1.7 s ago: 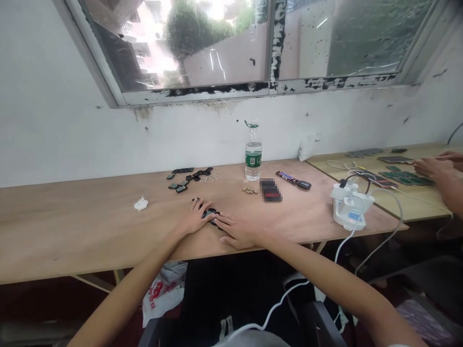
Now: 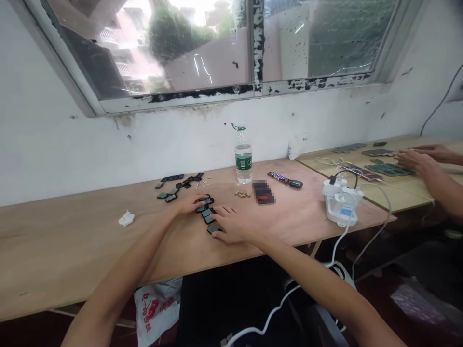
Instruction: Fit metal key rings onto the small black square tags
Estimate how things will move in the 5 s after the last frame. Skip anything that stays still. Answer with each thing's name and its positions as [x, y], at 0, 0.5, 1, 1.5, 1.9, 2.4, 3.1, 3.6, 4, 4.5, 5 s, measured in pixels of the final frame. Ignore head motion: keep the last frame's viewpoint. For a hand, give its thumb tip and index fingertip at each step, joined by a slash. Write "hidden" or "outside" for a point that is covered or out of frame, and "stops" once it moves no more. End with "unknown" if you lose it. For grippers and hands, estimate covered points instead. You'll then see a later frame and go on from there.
small metal key ring: hidden hidden hidden hidden hidden hidden hidden hidden [231, 188] [225, 196] [223, 198]
left hand: [206, 201]/[209, 198] [205, 204]/[210, 200] [210, 202]/[214, 200] [204, 219]/[205, 198] [209, 219]/[211, 203] [210, 215]/[211, 199] [205, 193]/[208, 194] unknown
right hand: [213, 235]/[208, 218] [215, 239]/[209, 224] [209, 237]/[206, 222] [223, 235]/[216, 231] [215, 244]/[211, 233] [214, 229]/[209, 225] [235, 192]/[233, 193] [234, 196]/[231, 197] [228, 188]/[227, 186] [221, 195]/[224, 195] [220, 203]/[220, 198]

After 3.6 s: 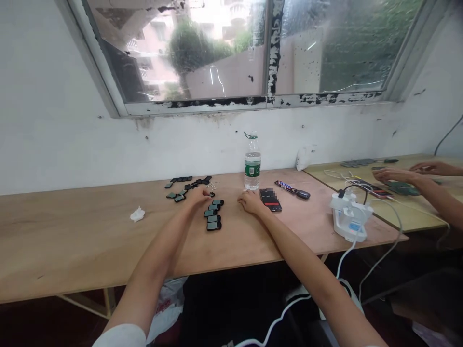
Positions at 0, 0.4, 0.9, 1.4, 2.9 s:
black square tag: [218, 202] [218, 202] [225, 205] [225, 203] [236, 212]
small metal key ring: hidden [239, 192] [234, 199] [231, 201] [241, 213]
right hand: [241, 200]/[238, 201] [237, 192]/[236, 190] [230, 198]/[233, 198] [228, 206]/[229, 201] [247, 202]/[241, 202]

